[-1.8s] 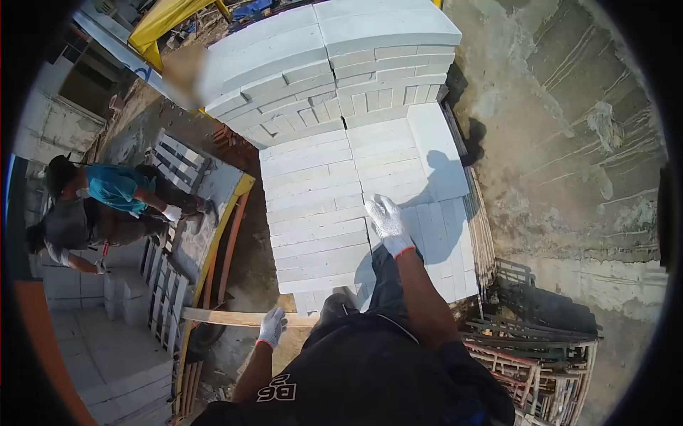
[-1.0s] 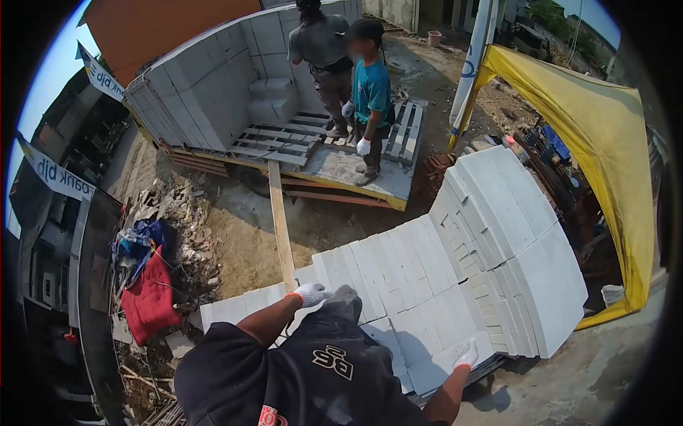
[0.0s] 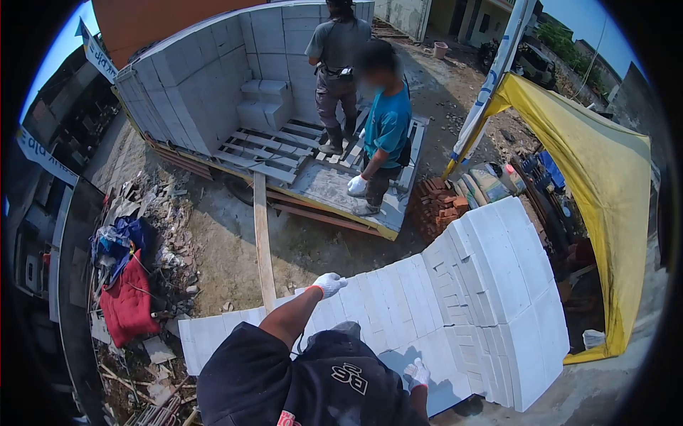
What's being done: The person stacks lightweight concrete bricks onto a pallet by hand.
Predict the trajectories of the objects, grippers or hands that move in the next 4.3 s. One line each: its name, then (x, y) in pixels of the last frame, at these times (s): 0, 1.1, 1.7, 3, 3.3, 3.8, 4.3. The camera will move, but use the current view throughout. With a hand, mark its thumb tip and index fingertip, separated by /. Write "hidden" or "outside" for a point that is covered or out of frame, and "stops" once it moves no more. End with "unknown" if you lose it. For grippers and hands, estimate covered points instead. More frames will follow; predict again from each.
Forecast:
left hand: (346, 283)/(338, 279) (316, 326)/(307, 318) (303, 163)/(292, 148) (317, 317)/(310, 311) (299, 317)/(292, 317) (311, 315)/(304, 311) (310, 302)/(302, 298)
right hand: (417, 359)/(415, 364) (415, 356)/(413, 361) (421, 375)/(420, 378) (398, 389)/(396, 389) (397, 387)/(395, 389) (412, 361)/(411, 363) (392, 380)/(391, 383)

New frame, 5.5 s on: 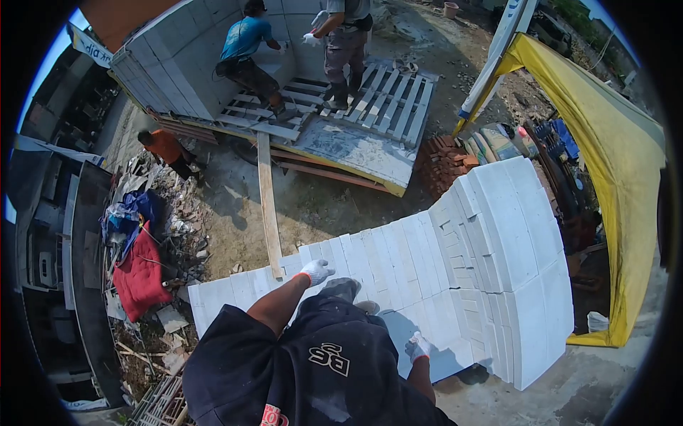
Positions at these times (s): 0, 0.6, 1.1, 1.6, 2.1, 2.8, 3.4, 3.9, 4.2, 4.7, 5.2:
light gray concrete brick with chipped corner: hidden hidden hidden hidden hidden (283, 56) (272, 103) (311, 217) (387, 302) (421, 345) (425, 346)
left hand: (334, 271)/(324, 264) (323, 271)/(313, 264) (325, 220)/(317, 218) (319, 227)/(311, 226) (328, 222)/(320, 219) (317, 210)/(305, 214) (254, 65)/(245, 76) (303, 177)/(300, 183) (394, 276)/(389, 274) (439, 337)/(437, 332) (442, 335)/(441, 332)
right hand: (416, 331)/(416, 340) (411, 332)/(412, 339) (418, 273)/(418, 279) (407, 272)/(407, 278) (406, 280)/(408, 287) (381, 252)/(384, 256) (331, 100)/(321, 111) (356, 247)/(354, 248) (387, 350)/(382, 346) (389, 369)/(383, 364) (393, 368)/(385, 365)

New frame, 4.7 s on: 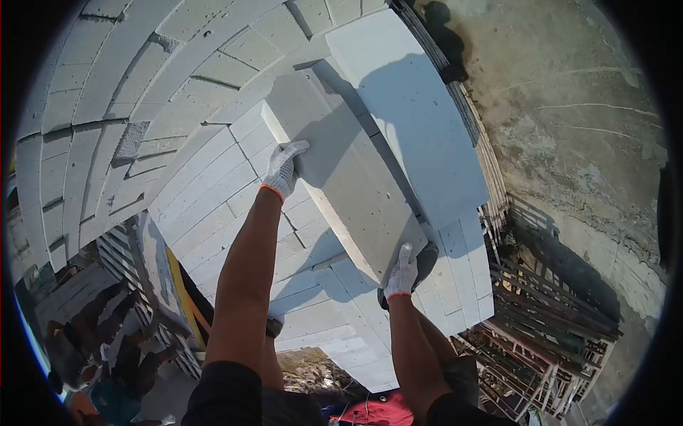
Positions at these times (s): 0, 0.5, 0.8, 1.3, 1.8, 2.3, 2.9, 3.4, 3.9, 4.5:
light gray concrete brick with chipped corner: (344, 173) (347, 158) (342, 169) (325, 177) (304, 192) (260, 195) (259, 126) (252, 134) (240, 158) (240, 158)
light gray concrete brick: hidden hidden hidden hidden hidden hidden hidden hidden (147, 389) (191, 313)
left hand: (305, 141)/(302, 140) (307, 125)/(307, 121) (302, 136)/(295, 133) (279, 160)/(280, 151) (260, 201)/(255, 189) (230, 227)/(234, 218) (245, 171)/(253, 184) (221, 177)/(221, 187) (208, 362)/(215, 343) (202, 354)/(197, 334)
right hand: (409, 245)/(403, 243) (409, 230)/(409, 233) (413, 233)/(408, 234) (396, 235)/(403, 235) (398, 233)/(400, 237) (335, 168)/(347, 164) (310, 156)/(312, 124) (302, 143)/(311, 108) (191, 234)/(188, 200) (216, 343)/(169, 303)

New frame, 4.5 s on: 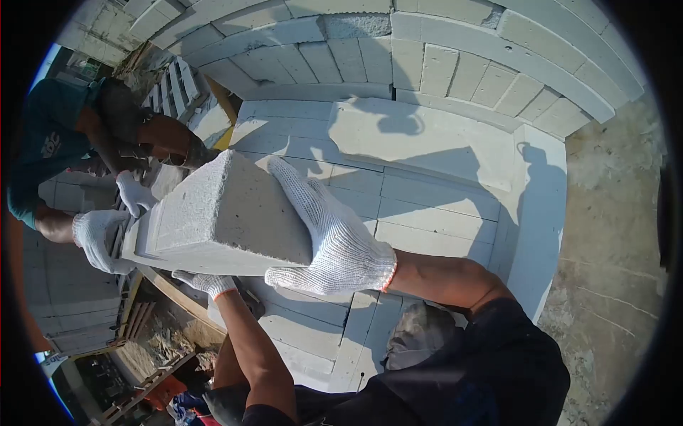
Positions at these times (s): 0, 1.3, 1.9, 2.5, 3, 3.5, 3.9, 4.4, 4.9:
light gray concrete brick: (208, 218) (415, 133) (426, 128) stops
light gray concrete brick: hidden hidden (78, 241) (162, 198) (388, 248) (403, 215) (413, 197) stops
light gray concrete brick: hidden hidden hidden hidden hidden hidden hidden (98, 245) (175, 221)
left hand: (172, 268)/(182, 244) (344, 153)/(349, 171) (169, 308)/(189, 292) (127, 278)/(141, 241) (302, 242)/(305, 236) (349, 227)/(347, 234) (369, 223)/(370, 226) (265, 208)/(270, 205) (145, 258)/(169, 229)
right hand: (276, 276)/(285, 166) (518, 164)/(500, 157) (351, 184)/(353, 158) (186, 330)/(166, 217) (480, 269)/(470, 262) (468, 254)/(448, 258) (484, 231)/(472, 234) (358, 265)/(367, 235) (200, 319)/(151, 272)

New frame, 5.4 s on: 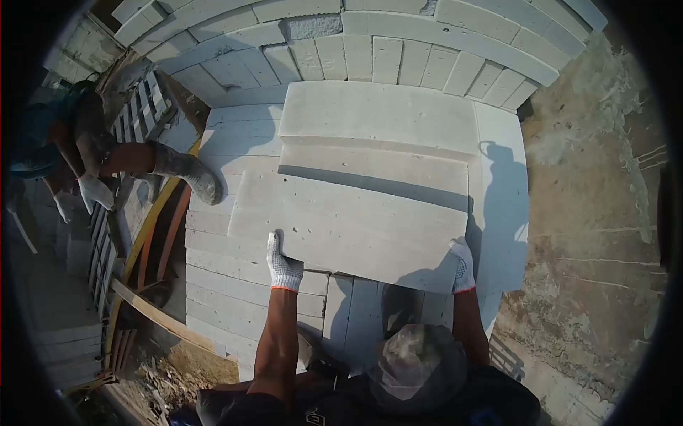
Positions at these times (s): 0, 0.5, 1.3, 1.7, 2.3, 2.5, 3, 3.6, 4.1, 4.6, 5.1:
light gray concrete brick: (350, 229) (374, 186) (364, 179) stops
light gray concrete brick: hidden hidden (68, 248) (163, 236) (326, 259) (344, 263) (359, 252) (359, 250) (351, 247) (354, 254) (354, 254)
left hand: (268, 232)/(280, 223) (314, 195)/(322, 200) (140, 307)/(156, 282) (110, 265)/(123, 239) (252, 285)/(271, 270) (263, 273)/(282, 259) (237, 269)/(248, 252) (269, 231)/(264, 244) (274, 232)/(269, 249) (198, 296)/(207, 301) (244, 381)/(253, 379)
right hand: (457, 237)/(449, 227) (471, 211)/(447, 207) (203, 299)/(183, 232) (171, 227)/(175, 244) (432, 215)/(418, 220) (441, 261)/(441, 260) (467, 241)/(474, 231) (461, 234)/(476, 235) (435, 230)/(463, 204) (420, 265)/(451, 249) (454, 274)/(469, 247)

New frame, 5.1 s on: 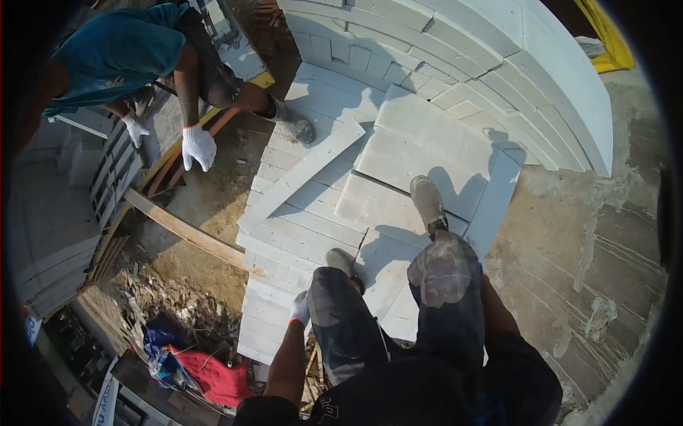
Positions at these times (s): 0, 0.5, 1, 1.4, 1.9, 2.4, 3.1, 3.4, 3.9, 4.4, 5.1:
light gray concrete brick: (303, 174) (303, 174) (303, 174) (303, 174) (303, 174) (303, 174) (303, 174) (303, 174) (303, 174) (302, 178) (411, 237)
left hand: (309, 290)/(307, 288) (306, 273)/(297, 271) (324, 297)/(313, 293) (270, 298)/(271, 291) (319, 325)/(317, 322) (334, 299)/(328, 292) (313, 320)/(307, 315) (277, 299)/(275, 300) (302, 265)/(296, 258) (237, 211)/(248, 208) (327, 216)/(324, 198)
right hand: (459, 250)/(467, 240) (486, 281)/(490, 279) (479, 313)/(482, 314) (475, 257)/(481, 249) (498, 267)/(506, 258) (528, 300)/(531, 295) (492, 300)/(496, 292) (473, 286)/(475, 288) (452, 291)/(454, 293) (340, 119)/(350, 121) (461, 259)/(463, 256)

